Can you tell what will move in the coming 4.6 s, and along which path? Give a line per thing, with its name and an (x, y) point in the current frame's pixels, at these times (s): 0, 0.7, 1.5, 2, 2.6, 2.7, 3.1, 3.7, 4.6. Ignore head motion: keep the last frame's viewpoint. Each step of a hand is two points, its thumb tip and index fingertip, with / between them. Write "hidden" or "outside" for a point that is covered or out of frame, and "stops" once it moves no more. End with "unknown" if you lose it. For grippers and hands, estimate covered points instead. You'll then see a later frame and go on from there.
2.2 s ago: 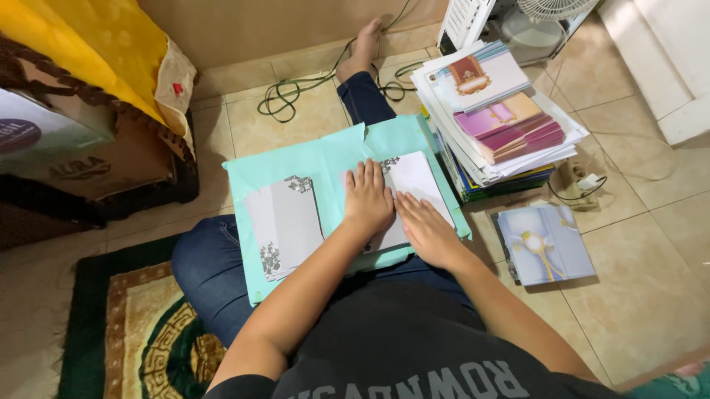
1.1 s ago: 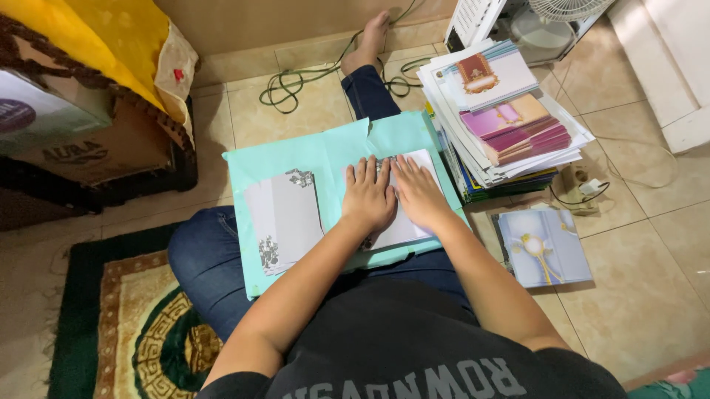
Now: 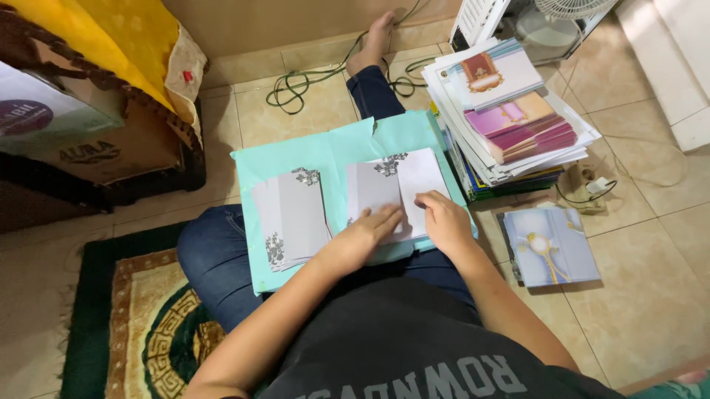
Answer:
grey floral invitation card: (378, 201) (300, 213) stops
grey floral invitation card: (415, 186) (415, 186) (400, 190) (394, 188) (382, 190) (381, 191) stops
left hand: (383, 238)/(403, 219) (371, 237)/(382, 209) (411, 216)/(408, 192) (404, 189)/(407, 193) (383, 194)/(360, 158) (394, 200)/(375, 163) (395, 194)/(395, 166) (392, 188)/(387, 161) (393, 188)/(384, 161)
right hand: (431, 207)/(415, 204) (423, 210)/(416, 206) (438, 205)/(451, 191) (413, 219)/(405, 214) (405, 214)/(398, 192) (411, 215)/(399, 195) (418, 219)/(398, 197) (410, 206)/(396, 183) (414, 216)/(399, 189)

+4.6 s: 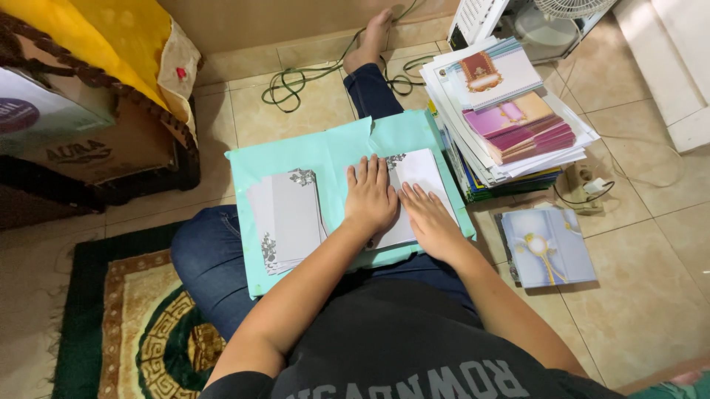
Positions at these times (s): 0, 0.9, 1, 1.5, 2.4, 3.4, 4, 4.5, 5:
right hand: (413, 218)/(398, 191) (409, 212)/(395, 189) (404, 195)/(389, 172) (412, 222)/(398, 197) (414, 227)/(399, 203) (404, 201)/(398, 175) (401, 214)/(395, 188) (404, 225)/(399, 197) (392, 187)/(389, 162)

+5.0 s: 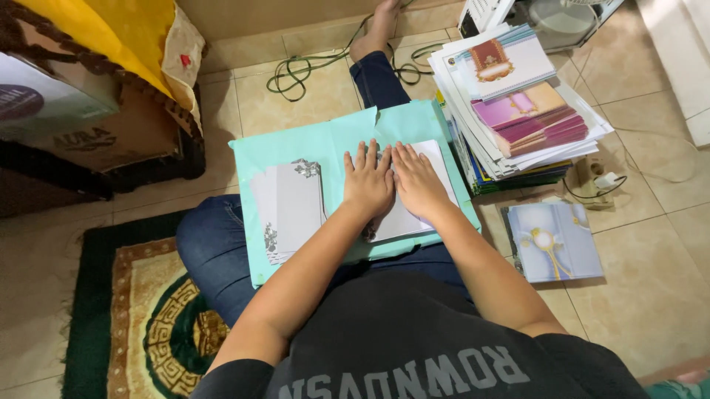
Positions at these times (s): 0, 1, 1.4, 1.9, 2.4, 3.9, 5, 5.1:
grey floral invitation card: (376, 194) (382, 195) (383, 196) (341, 180) (304, 207) stops
grey floral invitation card: (434, 161) (434, 161) (434, 161) (434, 161) (434, 161) (408, 182) (403, 177) (404, 178)
left hand: (390, 172)/(389, 149) (395, 202)/(405, 178) (405, 248)/(416, 202) (341, 222)/(370, 198) (338, 271)/(338, 230) (415, 197)/(409, 176) (412, 183)/(406, 176) (414, 183)/(407, 176)
right hand: (395, 177)/(393, 152) (405, 169)/(394, 146) (420, 184)/(413, 162) (417, 186)/(411, 163) (414, 185)/(411, 165) (437, 199)/(451, 182) (434, 196)/(420, 188) (436, 195)/(422, 187)

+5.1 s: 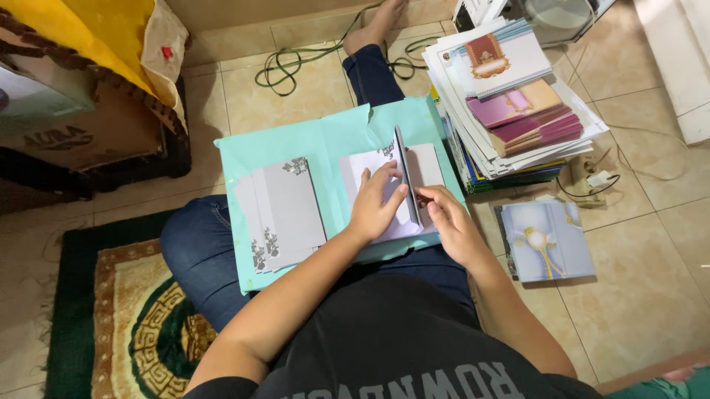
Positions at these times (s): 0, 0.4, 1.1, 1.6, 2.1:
grey floral invitation card: (399, 193) (402, 190) (377, 195) stops
left hand: (408, 186)/(402, 178) (407, 191)/(401, 178) (380, 183)/(378, 163) (392, 185)/(391, 159) (390, 182)/(388, 156)
right hand: (431, 200)/(417, 191) (464, 187)/(452, 174) (408, 210)/(395, 183) (411, 220)/(395, 193) (404, 196)/(393, 170)

